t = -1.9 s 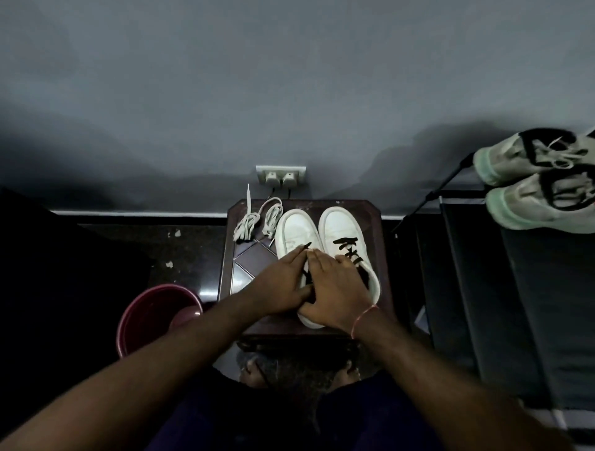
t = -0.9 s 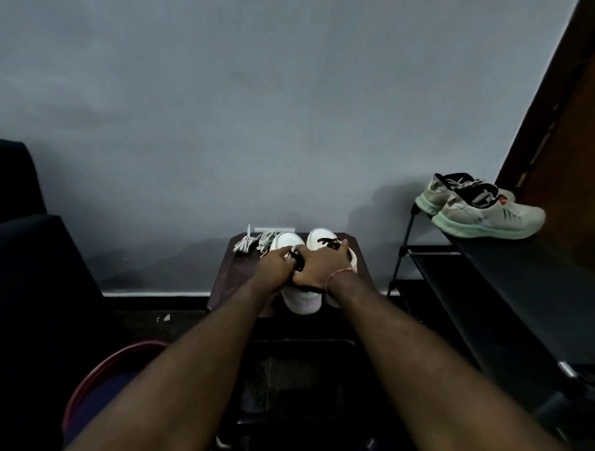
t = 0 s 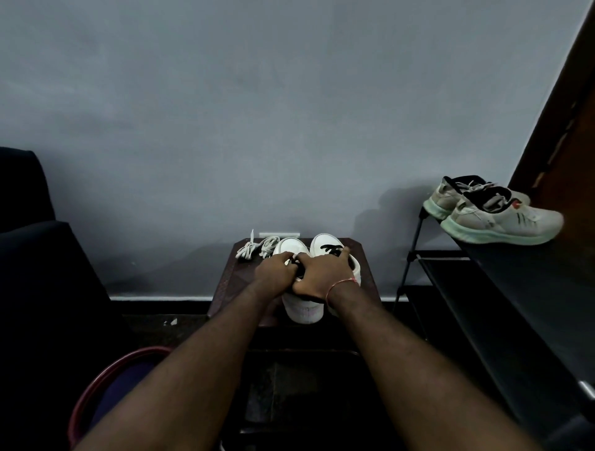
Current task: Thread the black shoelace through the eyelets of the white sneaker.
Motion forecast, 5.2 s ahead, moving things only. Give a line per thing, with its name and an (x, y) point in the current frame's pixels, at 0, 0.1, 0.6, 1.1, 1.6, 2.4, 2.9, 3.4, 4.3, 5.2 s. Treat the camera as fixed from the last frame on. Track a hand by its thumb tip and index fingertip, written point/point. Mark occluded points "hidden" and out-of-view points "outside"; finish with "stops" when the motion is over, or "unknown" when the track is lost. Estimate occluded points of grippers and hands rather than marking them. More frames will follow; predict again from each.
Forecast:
white sneaker: (299, 282) (298, 281) (297, 281) (298, 283) (300, 283) (303, 285) (288, 324) stops
black shoelace: (297, 264) (296, 264) (294, 263) (297, 263) (298, 265) (299, 262) (285, 302) (269, 292) (272, 293) (318, 277)
left hand: (295, 264)/(297, 260) (294, 264)/(297, 260) (295, 262)/(297, 258) (299, 264)/(300, 262) (300, 269)/(302, 256) (300, 268)/(295, 260) (284, 316)/(288, 290) (254, 269)/(259, 267) (281, 310)/(280, 272) (294, 316)/(301, 298)
right hand: (294, 277)/(298, 261) (293, 277)/(298, 262) (292, 277)/(296, 260) (291, 280)/(300, 259) (288, 285)/(299, 260) (314, 266)/(312, 262) (301, 329)/(296, 309) (307, 323)/(303, 308) (291, 307)/(299, 301) (375, 184)/(376, 185)

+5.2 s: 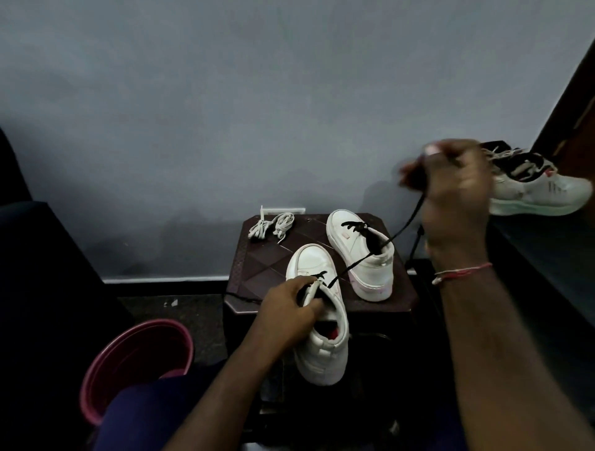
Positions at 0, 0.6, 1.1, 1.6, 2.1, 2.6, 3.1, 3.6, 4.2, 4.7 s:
white sneaker: (319, 312) (315, 312) (316, 309) (319, 305) (312, 297) stops
black shoelace: (358, 262) (318, 283) (317, 277) (321, 277) (305, 263) (316, 266) (311, 266) (312, 263) (311, 269) (294, 267)
left hand: (321, 303)/(325, 283) (316, 306)/(316, 281) (295, 281)/(297, 277) (328, 274)/(326, 261) (286, 261)/(284, 250) (316, 265)/(318, 262) (305, 252)/(304, 233) (296, 244)/(299, 246) (309, 274)/(312, 270) (276, 224)/(277, 225)
right hand: (426, 148)/(428, 150) (322, 303)/(333, 297) (343, 282)/(351, 281) (331, 266)/(334, 266) (329, 267)/(331, 268) (326, 267)/(326, 270) (327, 268)/(326, 272) (329, 268)/(327, 272) (327, 268)/(326, 270) (334, 266)/(328, 271)

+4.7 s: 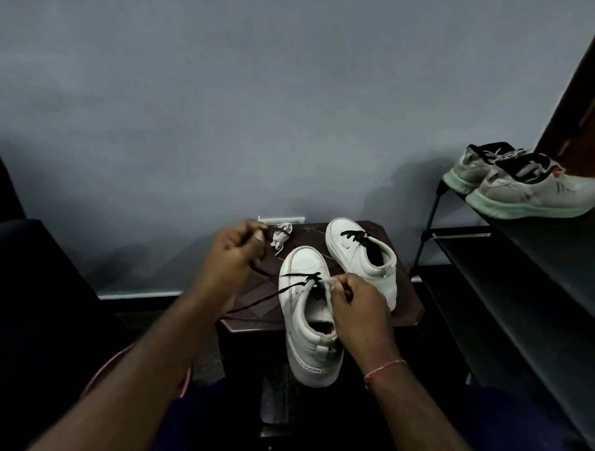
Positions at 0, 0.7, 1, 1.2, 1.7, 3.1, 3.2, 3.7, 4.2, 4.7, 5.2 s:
black shoelace: (290, 282) (307, 280) (310, 279) (305, 282) (311, 277) (307, 283) (306, 281) (310, 284) (302, 286) (319, 288) (312, 285)
left hand: (270, 236)/(271, 237) (298, 290)/(296, 279) (299, 284)/(299, 282) (296, 289)/(300, 281) (297, 286)/(303, 276) (300, 292)/(303, 281) (300, 288)/(303, 282) (300, 290)/(302, 282) (301, 293)/(306, 281) (301, 294)/(296, 283) (300, 299)/(301, 284)
right hand: (334, 279)/(328, 284) (331, 286)/(327, 291) (333, 284)/(325, 274) (320, 289)/(307, 279) (323, 276)/(321, 280) (311, 284)/(308, 282) (309, 279)/(306, 283) (324, 249)/(318, 257) (304, 277)/(301, 273) (376, 246)/(378, 248) (308, 288)/(305, 286)

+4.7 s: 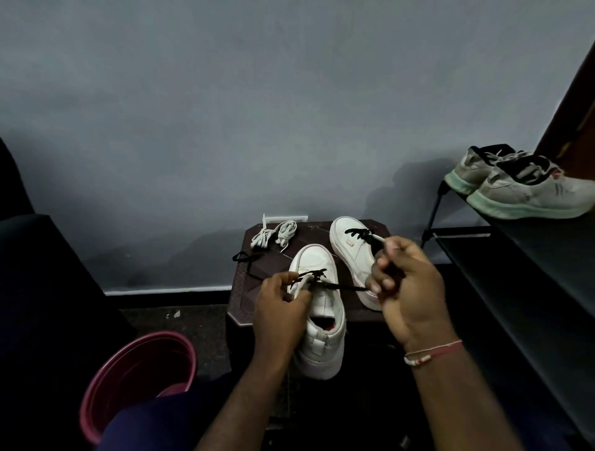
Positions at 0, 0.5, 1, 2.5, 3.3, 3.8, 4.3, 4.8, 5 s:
left hand: (308, 289)/(303, 278) (308, 294)/(308, 279) (314, 285)/(313, 285) (311, 324)/(319, 294) (311, 321)/(317, 294) (314, 316)/(318, 292) (314, 315)/(319, 291) (311, 320)/(317, 291) (310, 320)/(314, 290)
right hand: (382, 242)/(385, 245) (316, 283)/(313, 281) (357, 199)/(353, 207) (324, 268)/(325, 279) (326, 277)/(331, 289) (344, 251)/(338, 265) (367, 243)/(359, 256) (381, 252)/(379, 255) (339, 278)/(339, 280)

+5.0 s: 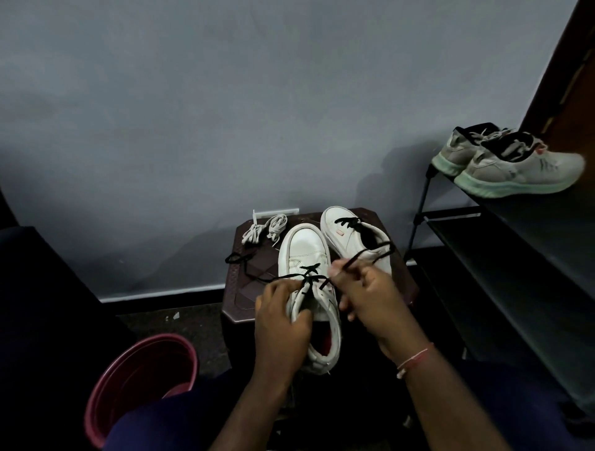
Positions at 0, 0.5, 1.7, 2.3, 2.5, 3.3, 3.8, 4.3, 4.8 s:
black shoelace: (316, 276) (316, 272) (319, 266) (317, 270) (315, 271) (311, 271) (308, 273) (313, 263) (315, 265)
left hand: (303, 312)/(305, 282) (304, 311)/(307, 281) (305, 308)/(310, 275) (301, 304)/(302, 283) (293, 298)/(301, 286) (306, 281)/(304, 293) (300, 279)/(301, 287) (298, 283)/(303, 278) (316, 281)/(320, 280)
right hand: (328, 269)/(330, 271) (356, 237)/(351, 247) (340, 216)/(343, 210) (313, 309)/(321, 275) (326, 290)/(331, 283) (323, 292)/(326, 281) (325, 291)/(325, 281) (341, 293)/(338, 280) (336, 294)/(338, 284)

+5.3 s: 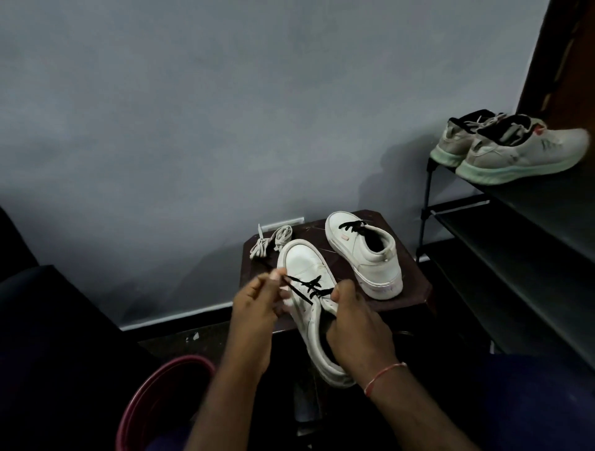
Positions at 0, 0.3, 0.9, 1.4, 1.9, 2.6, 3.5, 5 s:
black shoelace: (304, 286) (305, 290) (307, 292) (292, 299) (308, 292) (314, 284) (317, 276) (285, 285)
left hand: (278, 274)/(289, 274) (312, 301)/(316, 302) (312, 300)/(314, 302) (252, 269)/(258, 269) (322, 319)/(298, 284) (311, 301)/(283, 261) (319, 298)/(314, 270) (223, 268)/(224, 269)
right hand: (338, 312)/(333, 293) (334, 315)/(334, 289) (335, 319)/(334, 294) (337, 316)/(334, 292) (324, 309)/(331, 293) (335, 303)/(337, 299) (351, 263)/(349, 227) (332, 318)/(329, 289)

